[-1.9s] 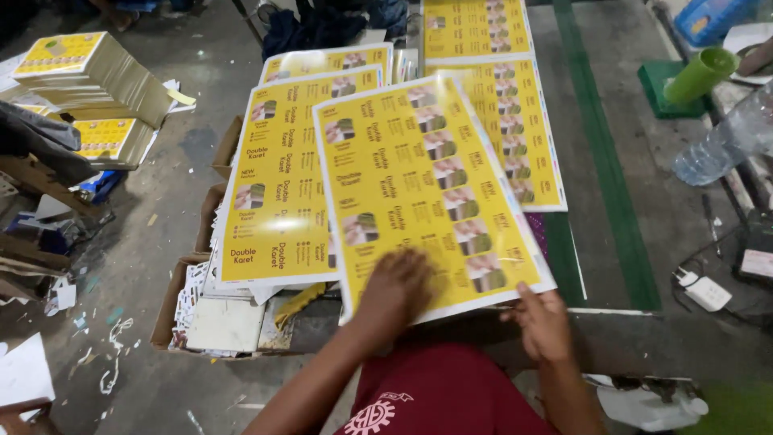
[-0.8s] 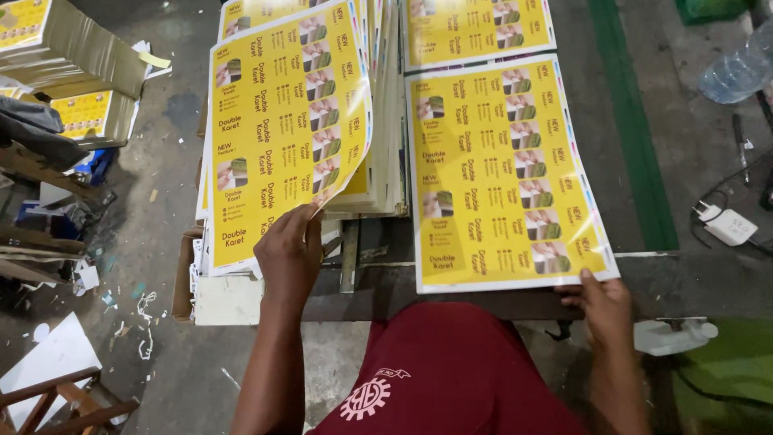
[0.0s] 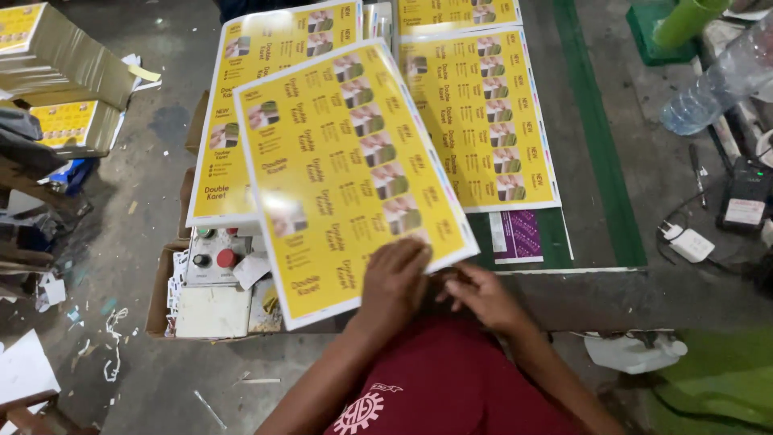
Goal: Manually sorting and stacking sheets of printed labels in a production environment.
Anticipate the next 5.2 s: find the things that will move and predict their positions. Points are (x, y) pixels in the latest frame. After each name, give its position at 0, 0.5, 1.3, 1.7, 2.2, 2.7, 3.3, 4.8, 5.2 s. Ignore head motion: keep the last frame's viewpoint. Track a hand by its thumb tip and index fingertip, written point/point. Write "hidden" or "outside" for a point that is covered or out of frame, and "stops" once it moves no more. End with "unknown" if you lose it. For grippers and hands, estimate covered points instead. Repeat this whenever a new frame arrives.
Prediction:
yellow printed label sheet: (348, 181) (429, 190) (446, 206) (401, 153) (401, 153) (401, 153) (401, 153) hidden hidden
yellow printed label sheet: (268, 51) (268, 51) (221, 125) (207, 134) (237, 162) (245, 178) (374, 160) outside outside
yellow printed label sheet: hidden hidden hidden hidden hidden hidden (253, 127) (340, 138) (427, 151)
left hand: (426, 270)/(430, 252) (335, 235)/(336, 210) (309, 210)/(307, 213) (307, 216)/(305, 221) (292, 222)/(290, 227) (293, 225)/(296, 213) (383, 246)/(382, 229) (432, 254)/(428, 236) (347, 216)/(322, 185)
right hand: (448, 285)/(445, 259) (540, 273)/(537, 269) (567, 296)/(567, 292) (568, 262)/(582, 259) unknown

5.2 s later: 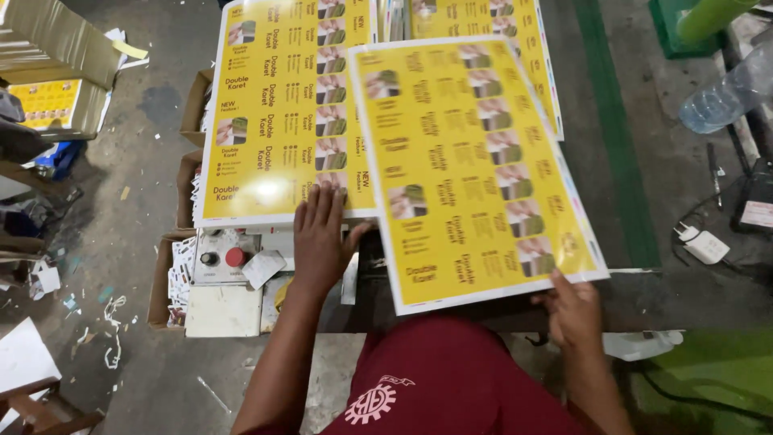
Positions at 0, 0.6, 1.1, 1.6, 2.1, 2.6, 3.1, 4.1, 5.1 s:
yellow printed label sheet: (471, 172) (506, 194) (498, 152) (511, 89) (511, 89) (511, 89) (511, 89) hidden hidden
yellow printed label sheet: (290, 109) (307, 117) (306, 123) (363, 158) (448, 177) (515, 195) (496, 176) (506, 85) (506, 85)
yellow printed label sheet: hidden hidden hidden (262, 111) (262, 111) (306, 117) (317, 124) (410, 176) (504, 193)
yellow printed label sheet: hidden hidden hidden hidden hidden hidden hidden (257, 113) (301, 120)
left hand: (368, 225)/(343, 192) (337, 206)/(335, 203) (343, 216)/(343, 210) (446, 260)/(444, 252) (370, 224)/(354, 199) (326, 214)/(327, 204) (346, 216)/(344, 212) (433, 259)/(433, 243) (331, 203)/(331, 201)
right hand: (556, 273)/(557, 268) (573, 295)/(574, 290) (553, 245)/(561, 236) (475, 271)/(468, 253) (553, 273)/(549, 266) (589, 302)/(586, 296) (564, 279)/(563, 275) (516, 265)/(510, 258) (574, 302)/(570, 297)

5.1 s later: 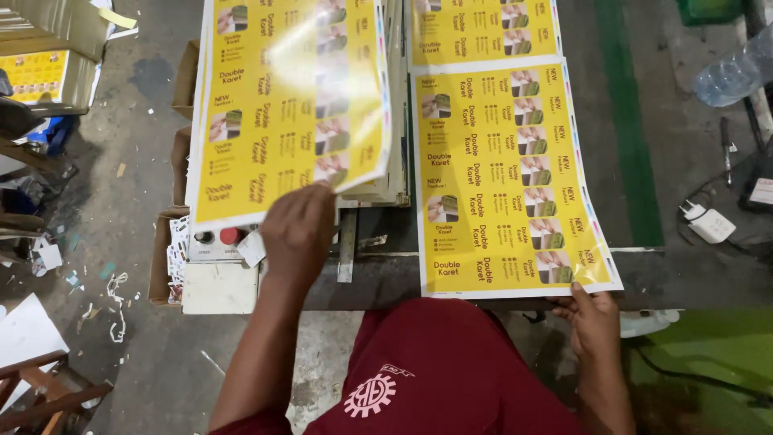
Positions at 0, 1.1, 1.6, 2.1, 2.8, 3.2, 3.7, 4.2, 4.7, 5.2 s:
yellow printed label sheet: (507, 179) (483, 12) (483, 12) (483, 12) (483, 12) hidden hidden hidden hidden hidden
yellow printed label sheet: (292, 103) (383, 165) (507, 157) (515, 181) (502, 135) outside stops
yellow printed label sheet: hidden (253, 105) (253, 105) (277, 106) (290, 121) (312, 201) (439, 175) (511, 180) (495, 176) (494, 113)
yellow printed label sheet: hidden hidden hidden hidden hidden (237, 19) (237, 19) (268, 85) (295, 115) (298, 119)
left hand: (326, 191)/(326, 188) (473, 271)/(471, 260) (364, 220)/(336, 181) (324, 189)/(321, 180) (346, 214)/(348, 205) (447, 257)/(448, 248) (370, 207)/(360, 185) (314, 193)/(320, 177) (346, 210)/(346, 203) (344, 221)/(351, 211)
right hand: (577, 287)/(574, 281) (479, 260)/(470, 249) (580, 271)/(579, 263) (582, 285)/(578, 280) (564, 235)/(570, 226) (483, 262)/(476, 242) (550, 255)/(545, 241) (588, 272)/(583, 266) (570, 282)/(568, 276) (562, 236)/(568, 225)

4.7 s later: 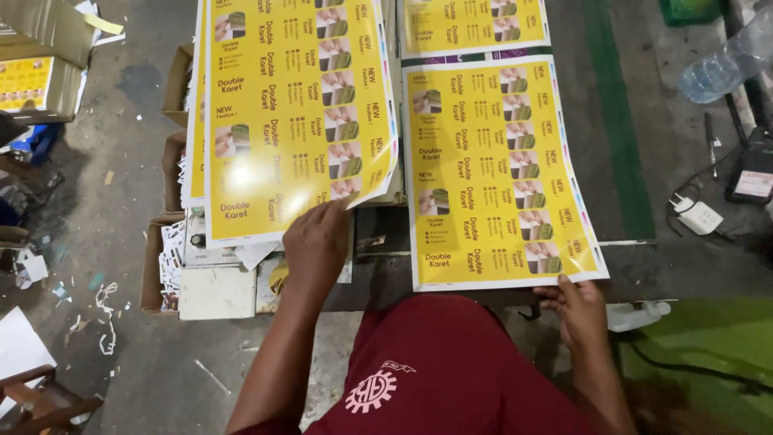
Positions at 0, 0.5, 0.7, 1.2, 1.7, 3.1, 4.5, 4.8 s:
yellow printed label sheet: (498, 172) (497, 109) (497, 109) (497, 109) (497, 109) hidden hidden hidden
yellow printed label sheet: (296, 115) (301, 118) (334, 141) (455, 139) (510, 176) (487, 7) stops
yellow printed label sheet: hidden outside outside outside outside (355, 154) (507, 170) (510, 146)
yellow printed label sheet: hidden hidden hidden hidden hidden (227, 116) (291, 112) (299, 117)
left hand: (346, 209)/(346, 203) (344, 221)/(351, 210) (400, 243)/(404, 233) (404, 227)/(400, 203) (338, 211)/(329, 187) (454, 247)/(455, 230) (328, 207)/(328, 197) (333, 214)/(333, 204)
right hand: (564, 278)/(562, 272) (556, 233)/(561, 222) (511, 254)/(508, 238) (537, 250)/(538, 239) (581, 280)/(576, 271) (473, 254)/(467, 233) (576, 269)/(576, 264) (554, 233)/(555, 226)

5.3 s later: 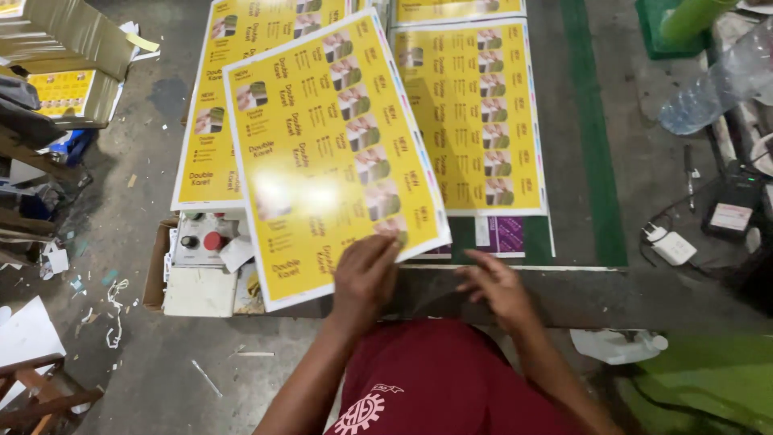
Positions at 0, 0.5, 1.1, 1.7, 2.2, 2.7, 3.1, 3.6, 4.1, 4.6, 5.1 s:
yellow printed label sheet: (332, 157) (433, 183) (440, 180) (412, 164) (349, 14) (349, 14) (349, 14) (349, 14) (349, 14) hidden hidden
yellow printed label sheet: (217, 85) (217, 85) (217, 85) (214, 98) (216, 103) (322, 116) (440, 158) (454, 174) (419, 147) (310, 27) (310, 27)
yellow printed label sheet: hidden hidden hidden hidden (163, 81) (163, 81) (163, 81) (183, 86) (175, 94) (184, 112) (361, 141)
left hand: (396, 255)/(399, 243) (410, 268)/(403, 238) (310, 199)/(306, 179) (274, 188)/(275, 185) (317, 205)/(319, 199) (390, 234)/(388, 212) (323, 214)/(299, 170) (283, 174)/(280, 167) (287, 188)/(289, 182) (362, 227)/(363, 214) (339, 207)/(339, 191)
right hand: (474, 271)/(470, 253) (504, 267)/(503, 259) (542, 275)/(544, 268) (525, 268)/(527, 263) (495, 239)/(503, 229) (462, 230)/(465, 219) (547, 270)/(550, 262) (560, 286)/(563, 279) (531, 250)/(533, 243) (459, 250)/(462, 234) (500, 250)/(502, 243)

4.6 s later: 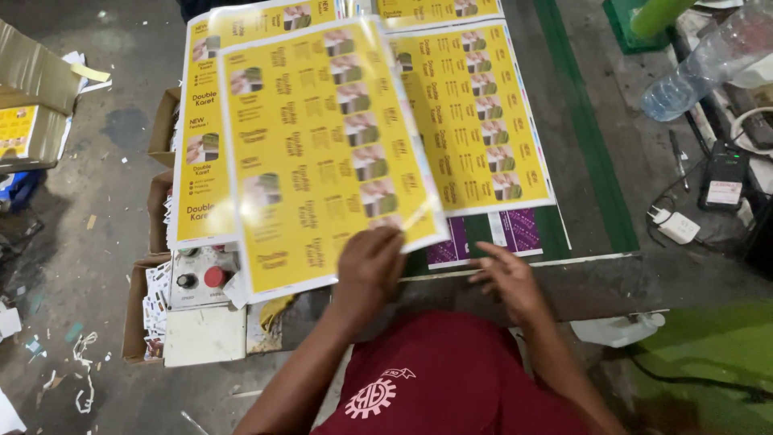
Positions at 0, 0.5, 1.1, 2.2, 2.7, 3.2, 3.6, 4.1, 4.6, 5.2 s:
yellow printed label sheet: (329, 157) (428, 166) (492, 186) (441, 65) (441, 65) (441, 65) (441, 65) (441, 65) hidden hidden
yellow printed label sheet: (208, 121) (208, 121) (271, 127) (323, 155) (435, 166) (490, 189) (487, 190) (473, 156) (440, 48) (440, 48)
yellow printed label sheet: hidden hidden hidden (221, 136) (221, 136) (221, 136) (277, 129) (264, 149) (345, 162) (469, 178)
left hand: (402, 249)/(402, 237) (370, 232)/(369, 215) (314, 216)/(313, 208) (413, 242)/(412, 234) (364, 235)/(359, 216) (321, 234)/(314, 211) (304, 210)/(303, 206) (321, 215)/(321, 210) (438, 259)/(438, 243) (350, 241)/(321, 204)
right hand: (486, 261)/(483, 244) (526, 256)/(525, 249) (572, 283)/(572, 279) (480, 264)/(476, 246) (532, 251)/(530, 246) (572, 278)/(571, 275) (565, 282)/(564, 281) (546, 238)/(546, 231) (465, 273)/(458, 247) (563, 272)/(563, 265)

